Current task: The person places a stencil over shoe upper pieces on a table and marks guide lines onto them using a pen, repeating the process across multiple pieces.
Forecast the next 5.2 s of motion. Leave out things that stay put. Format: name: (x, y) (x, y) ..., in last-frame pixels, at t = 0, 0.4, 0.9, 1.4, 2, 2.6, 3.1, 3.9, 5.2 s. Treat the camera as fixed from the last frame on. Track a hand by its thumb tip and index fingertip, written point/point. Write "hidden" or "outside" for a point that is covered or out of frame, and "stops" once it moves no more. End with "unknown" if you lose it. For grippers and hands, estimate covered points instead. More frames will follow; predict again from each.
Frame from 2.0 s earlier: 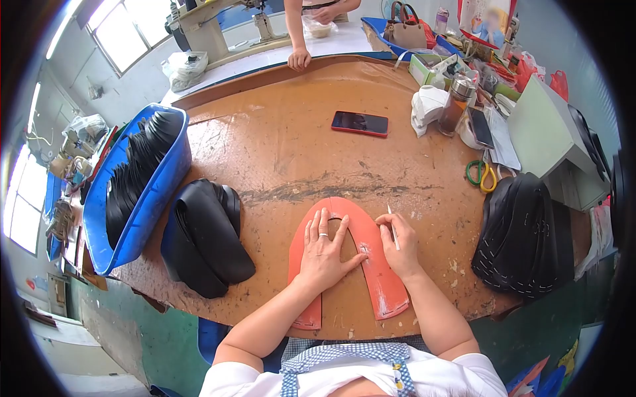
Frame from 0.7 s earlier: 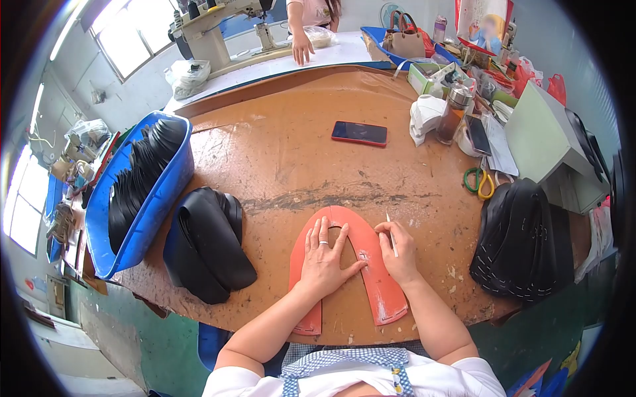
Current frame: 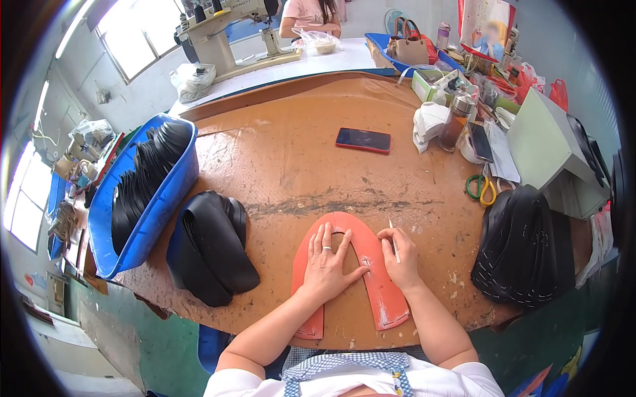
white marking pen: (395, 242) (394, 242) (395, 241) (394, 241) (395, 242) (414, 264) (403, 266) (389, 267) (428, 315)
right hand: (385, 241)/(383, 236) (384, 241)/(383, 236) (384, 241)/(383, 236) (385, 241)/(383, 236) (386, 239)/(383, 236) (400, 255)/(391, 253) (387, 263)/(383, 263) (373, 267)/(373, 268) (413, 313)/(410, 311)

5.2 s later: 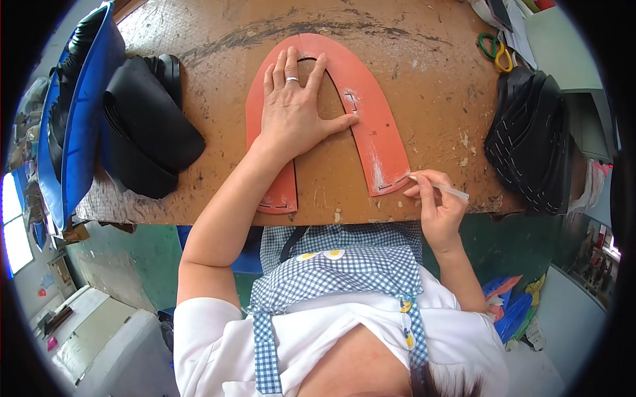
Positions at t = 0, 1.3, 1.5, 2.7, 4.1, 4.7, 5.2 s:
red U-shaped stencil: (309, 45) (293, 49) (293, 48) (286, 50) (278, 55) (281, 52) (300, 46)
white marking pen: (439, 186) (330, 50) (330, 49) (301, 81) (274, 205) (297, 207) hidden
left hand: (350, 118)/(325, 55) (294, 136)/(269, 106) (290, 139)/(269, 113) (269, 151)/(264, 117) stops
right hand: (418, 178)/(415, 176) (308, 56)/(315, 50) (308, 57)/(315, 50) (279, 96)/(280, 94) (255, 213)/(253, 207) (278, 213)/(283, 209) (345, 70)/(364, 50)

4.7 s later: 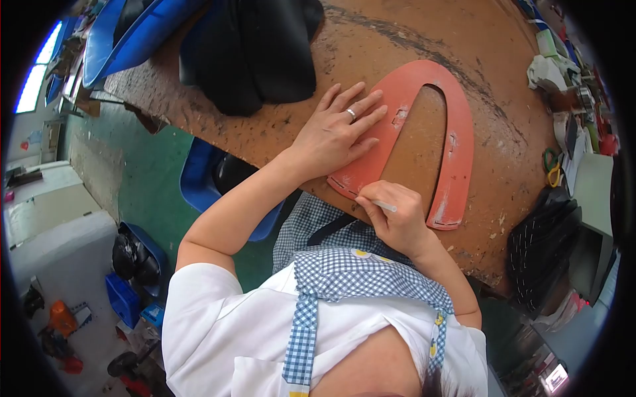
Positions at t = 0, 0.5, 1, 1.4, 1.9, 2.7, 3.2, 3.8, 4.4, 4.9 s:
red U-shaped stencil: (428, 71) (440, 76) (612, 221) (582, 218) (597, 186) (556, 290) (547, 266) (527, 142) stops
white marking pen: (379, 202) hidden hidden hidden hidden (599, 257) (559, 196) (439, 105) (457, 119) (475, 134)
black U-shaped shoe upper piece: hidden hidden (467, 213) (548, 252) (547, 247) hidden hidden hidden hidden hidden
black U-shaped shoe upper piece: hidden hidden hidden hidden (270, 28) (407, 241) (428, 64) (382, 48) outside (272, 19)
black U-shaped shoe upper piece: hidden hidden hidden hidden hidden (439, 102) (406, 152) (405, 82) (365, 57) (454, 108)
left hand: (369, 139)/(385, 109) (368, 139)/(387, 108) (460, 267)/(503, 218) (425, 143)/(448, 121) outside outside/(603, 152) (454, 60)/(447, 45) (332, 38)/outside outside (436, 106)/(452, 89)
right hand: (358, 198)/(364, 197) (457, 117)/(476, 111) (587, 268)/(593, 271) (582, 260)/(587, 262) (598, 279)/(605, 270) (592, 279)/(592, 276) (579, 242)/(584, 225) (415, 109)/(427, 86) (374, 92)/(396, 71) (452, 131)/(464, 110)

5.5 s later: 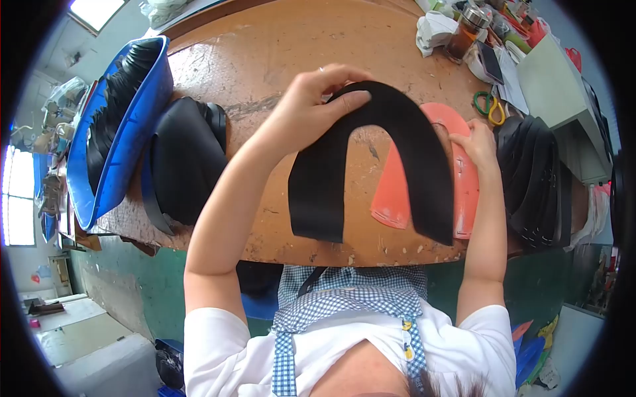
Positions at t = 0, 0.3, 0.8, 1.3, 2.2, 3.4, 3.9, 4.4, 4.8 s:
red U-shaped stencil: (440, 113) (512, 67) (359, 63) (342, 111) (342, 108) (339, 110) (338, 110) (328, 108) (326, 107)
white marking pen: hidden hidden hidden (378, 124) (376, 121) (404, 189) (402, 133) (358, 98) (350, 99)
black U-shaped shoe upper piece: (378, 103) (350, 110) (319, 186) (338, 224) stops
left hand: (360, 106)/(369, 91) (338, 110)/(341, 97) (338, 112)/(343, 97) (331, 124)/(323, 113) (331, 123)/(326, 111) (381, 168)/(354, 119) stops
right hand: (455, 133)/(470, 126) (559, 123)/(561, 114) (409, 86)/(404, 71) (364, 122)/(364, 107) (363, 119)/(363, 105) (389, 201)/(400, 166) (381, 117)/(372, 114) (342, 110)/(341, 110) (338, 111)/(338, 110)

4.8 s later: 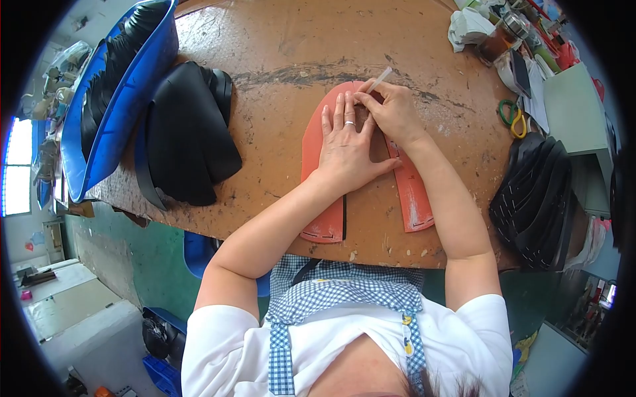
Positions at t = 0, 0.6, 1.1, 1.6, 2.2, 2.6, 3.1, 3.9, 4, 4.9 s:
red U-shaped stencil: (347, 88) (362, 93) (361, 93) (360, 93) (359, 92) (358, 92) (354, 88) (350, 93) stops
white marking pen: (374, 83) (423, 134) (433, 152) (450, 225) (455, 227) (471, 200) (381, 103) stops
right hand: (359, 94)/(359, 93) (398, 138)/(397, 138) (409, 153)/(406, 153) (430, 220)/(427, 218) (437, 219)/(436, 216) (448, 195)/(444, 189) (362, 103)/(366, 100) stops

